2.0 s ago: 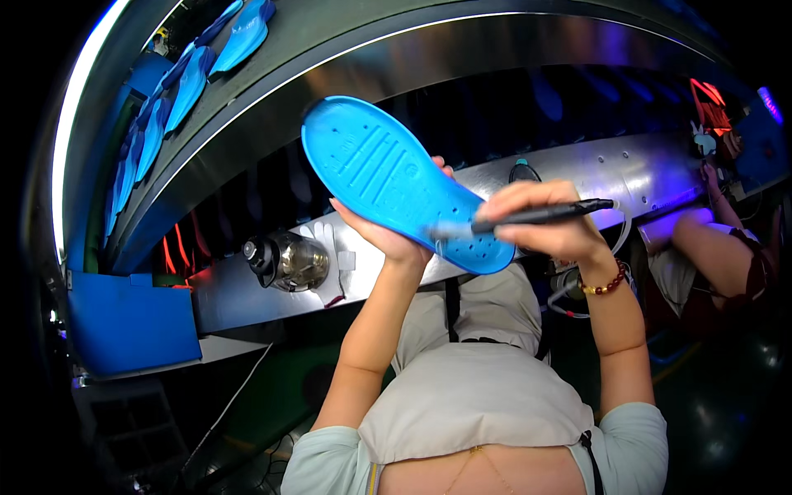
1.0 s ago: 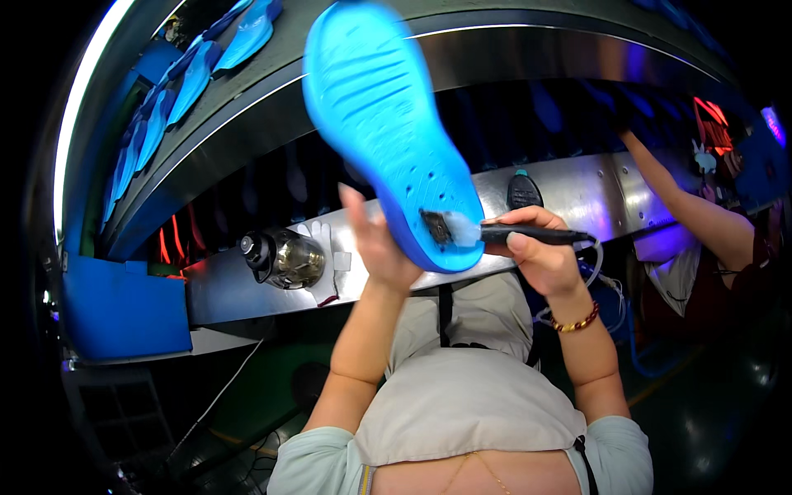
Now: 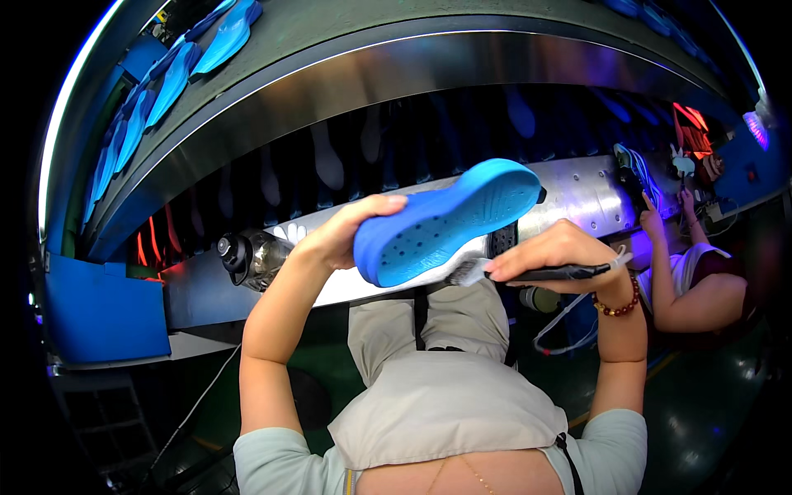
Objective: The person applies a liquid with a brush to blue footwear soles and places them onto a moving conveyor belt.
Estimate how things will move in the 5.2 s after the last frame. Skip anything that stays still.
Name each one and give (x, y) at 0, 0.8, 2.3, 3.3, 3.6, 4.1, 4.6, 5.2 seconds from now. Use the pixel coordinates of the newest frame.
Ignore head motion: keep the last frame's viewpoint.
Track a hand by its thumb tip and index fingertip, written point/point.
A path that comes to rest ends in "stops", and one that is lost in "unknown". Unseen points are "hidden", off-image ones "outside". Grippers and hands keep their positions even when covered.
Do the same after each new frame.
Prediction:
black-handled brush with tube: (532, 272) (498, 237) (478, 247) (521, 265) (536, 248) (545, 186) (527, 214) (543, 245)
blue shoe sole: (448, 223) (408, 217) (414, 140) (480, 233) (462, 237) (461, 216) (279, 14) (267, 22)
left hand: (399, 196)/(424, 209) (352, 180)/(431, 172) (363, 178)/(398, 151) (448, 198)/(467, 219) (444, 210)/(450, 224) (424, 199)/(457, 205) (241, 52)/(287, 18) outside
right hand: (520, 288)/(504, 278) (487, 246)/(480, 229) (468, 264)/(461, 243) (511, 278)/(493, 267) (528, 259)/(513, 248) (529, 179)/(525, 175) (536, 211)/(524, 205) (544, 243)/(538, 238)

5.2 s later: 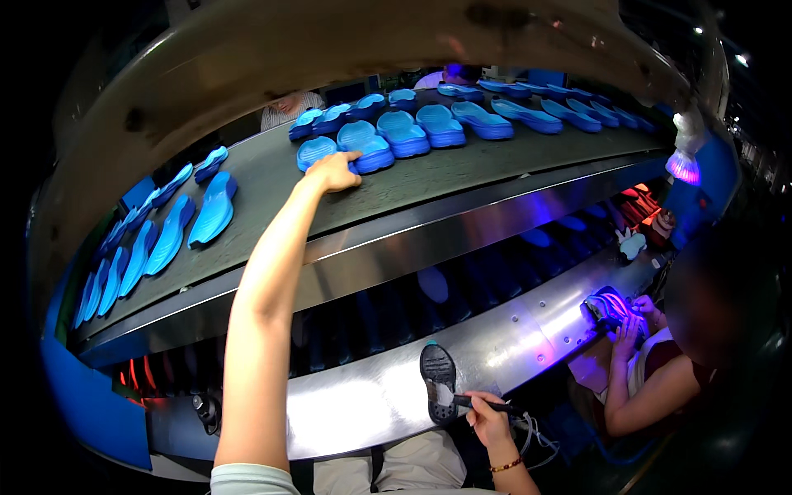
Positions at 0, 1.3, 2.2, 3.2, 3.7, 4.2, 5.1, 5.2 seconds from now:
black-handled brush with tube: (473, 402) (482, 389) (360, 395) (380, 399) (393, 418) (405, 431) (402, 441) (415, 443)
blue shoe sole: (322, 157) (302, 274) (361, 405) (337, 393) (291, 380) (283, 372) (375, 419) (373, 426)
left hand: (356, 182)/(358, 153) (280, 320)/(276, 289) (319, 391)/(365, 375) (280, 389)/(333, 361) (242, 386)/(294, 344) (231, 371)/(286, 335) (344, 405)/(376, 413) (343, 408)/(374, 415)
right hand: (473, 401)/(467, 396) (480, 392)/(480, 382) (349, 392)/(345, 381) (369, 404)/(361, 395) (384, 430)/(372, 414) (399, 439)/(384, 426) (401, 456)/(383, 448) (412, 454)/(393, 447)

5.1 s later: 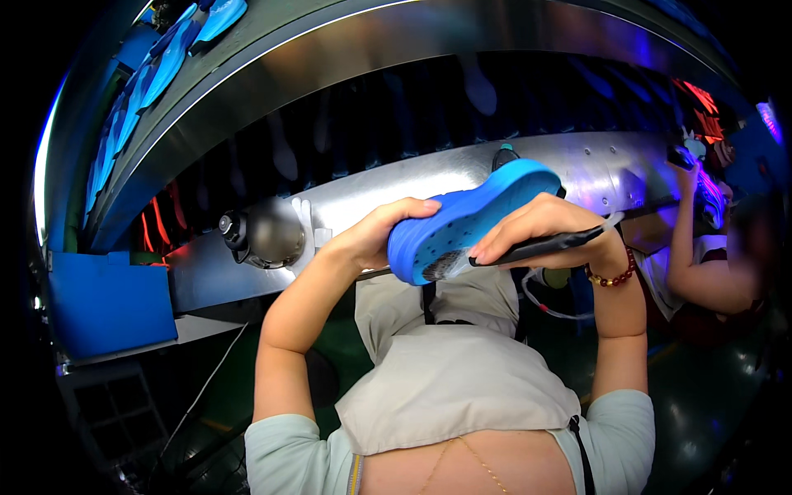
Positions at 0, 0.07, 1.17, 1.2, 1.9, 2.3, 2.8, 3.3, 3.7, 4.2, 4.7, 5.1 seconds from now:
black-handled brush with tube: (514, 252) (525, 256) (488, 281) (496, 298) (527, 269) (522, 218) (505, 243) (516, 289) (530, 244) (552, 194) (532, 159) (516, 244)
blue shoe sole: (470, 220) (466, 230) (413, 189) (407, 188) (378, 176) (386, 137) (423, 106) (471, 107) (490, 201) (462, 199) (463, 182) (461, 176)
left hand: (432, 199)/(458, 215) (430, 203)/(453, 219) (343, 163)/(418, 143) (334, 165)/(409, 141) (283, 167)/(369, 114) (293, 112)/(381, 80) (371, 140)/(414, 116) (393, 106)/(446, 100) (471, 161)/(481, 185) (432, 169)/(448, 186) (417, 175)/(457, 180) (418, 169)/(446, 176)
right hand: (507, 274)/(489, 261) (516, 273)/(498, 261) (482, 270)/(480, 264) (484, 289)/(483, 286) (511, 281)/(500, 265) (524, 225)/(510, 208) (494, 256)/(480, 236) (503, 309)/(487, 291) (524, 257)/(505, 249) (544, 210)/(532, 196) (528, 158)/(516, 154) (496, 241)/(489, 224)

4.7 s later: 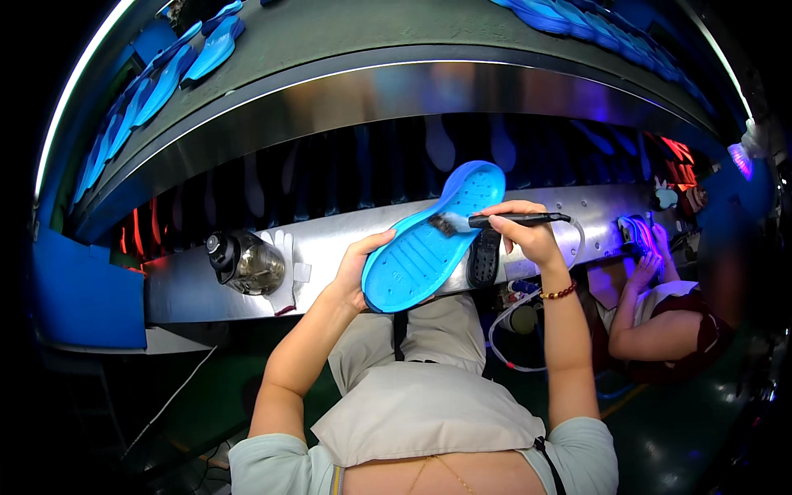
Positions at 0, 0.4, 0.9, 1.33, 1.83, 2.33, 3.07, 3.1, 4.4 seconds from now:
black-handled brush with tube: (497, 220) (476, 296) (528, 271) (534, 288) (548, 262) (509, 237) (462, 297) (465, 266) (477, 276)
blue shoe sole: (433, 238) (431, 230) (445, 7) (445, 7) (445, 7) (445, 7) (445, 7) (445, 7) hidden
blue shoe sole: (535, 14) (535, 14) (535, 14) outside (538, 78) (418, 250) (383, 234) (395, 241) (366, 166)
left hand: (392, 230)/(427, 235) (393, 224)/(418, 230) (428, 18)/(474, 27) (550, 36)/(543, 23) (482, 128)/(487, 106) (376, 237)/(431, 240) (335, 223)/(399, 214) (339, 224)/(406, 218) (286, 169)/(382, 138)
right hand: (494, 219)/(483, 215) (458, 293)/(453, 277) (529, 270)/(520, 260) (524, 283)/(524, 272) (547, 267)/(550, 255) (516, 239)/(509, 225) (449, 286)/(443, 275) (454, 276)/(448, 264) (468, 288)/(460, 269)

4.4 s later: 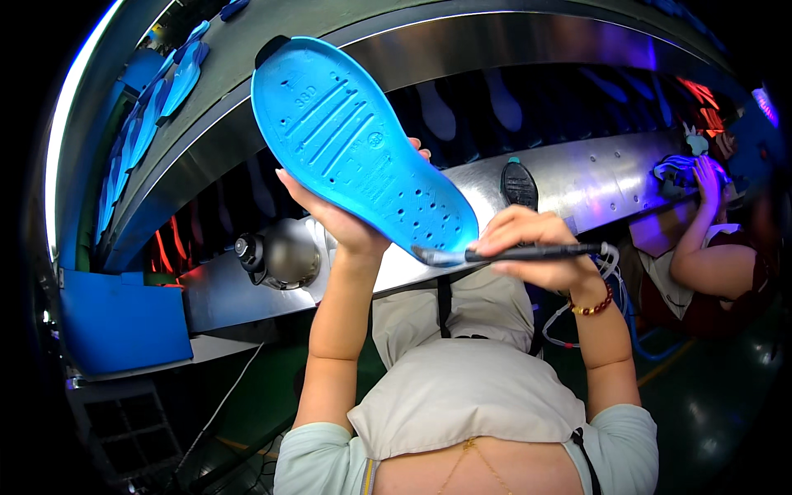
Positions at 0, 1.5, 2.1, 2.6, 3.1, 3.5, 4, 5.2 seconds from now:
black-handled brush with tube: (507, 254) (542, 248) (534, 240) (510, 294) (502, 272) (497, 220) (507, 225) (557, 229)
blue shoe sole: (361, 155) (464, 233) (394, 197) (408, 216) (377, 192) (392, 131) (419, 128) (469, 226)
left hand: (281, 173)/(379, 117) (418, 214)/(446, 226) (307, 185)/(371, 167) (338, 194)/(405, 167) (291, 182)/(364, 134) (349, 189)/(405, 138) (364, 167)/(400, 137) (432, 210)/(442, 221)
right hand: (499, 267)/(488, 249) (538, 263)/(522, 251) (533, 258)/(522, 233) (495, 295)/(484, 286) (492, 286)/(480, 272) (509, 226)/(494, 209) (510, 240)/(498, 218) (551, 243)/(534, 233)

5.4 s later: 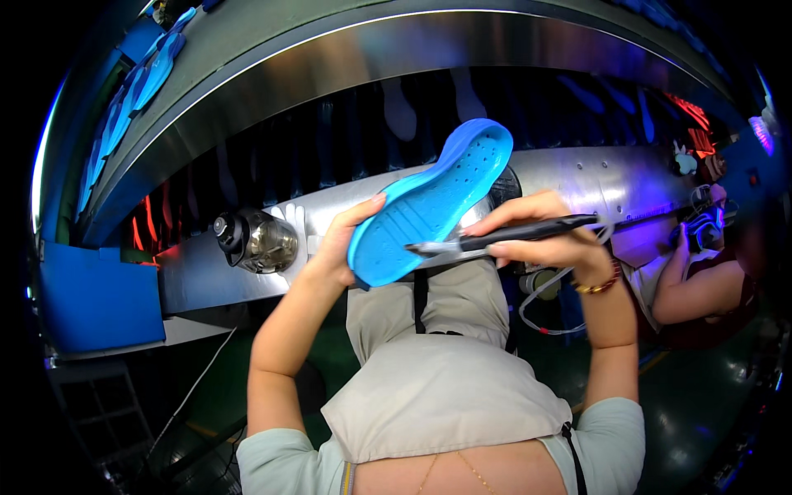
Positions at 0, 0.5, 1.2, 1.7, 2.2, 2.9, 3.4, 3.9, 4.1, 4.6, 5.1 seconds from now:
black-handled brush with tube: (505, 235) (477, 199) (548, 223) (546, 239) (548, 242) (549, 239) (559, 241) (554, 211) (548, 219) (534, 215) (539, 219)
blue shoe sole: (429, 204) (425, 202) outside outside stops
blue shoe sole: hidden hidden outside outside outside outside outside (519, 51) (449, 206) (386, 239) (388, 235)
left hand: (384, 192)/(418, 195) (385, 195)/(420, 196) outside outside outside (610, 8)/outside (600, 16)/(583, 10) (445, 134)/(454, 107) (395, 237)/(458, 221) (377, 246)/(388, 241) (380, 239)/(389, 237)
right hand: (493, 250)/(477, 232) (471, 198)/(470, 183) (561, 223)/(553, 216) (557, 239)/(550, 233) (553, 240)/(547, 233) (554, 239)/(550, 232) (554, 240)/(556, 229) (554, 208)/(552, 202) (550, 219)/(549, 212) (539, 216)/(537, 208) (541, 218)/(538, 211)

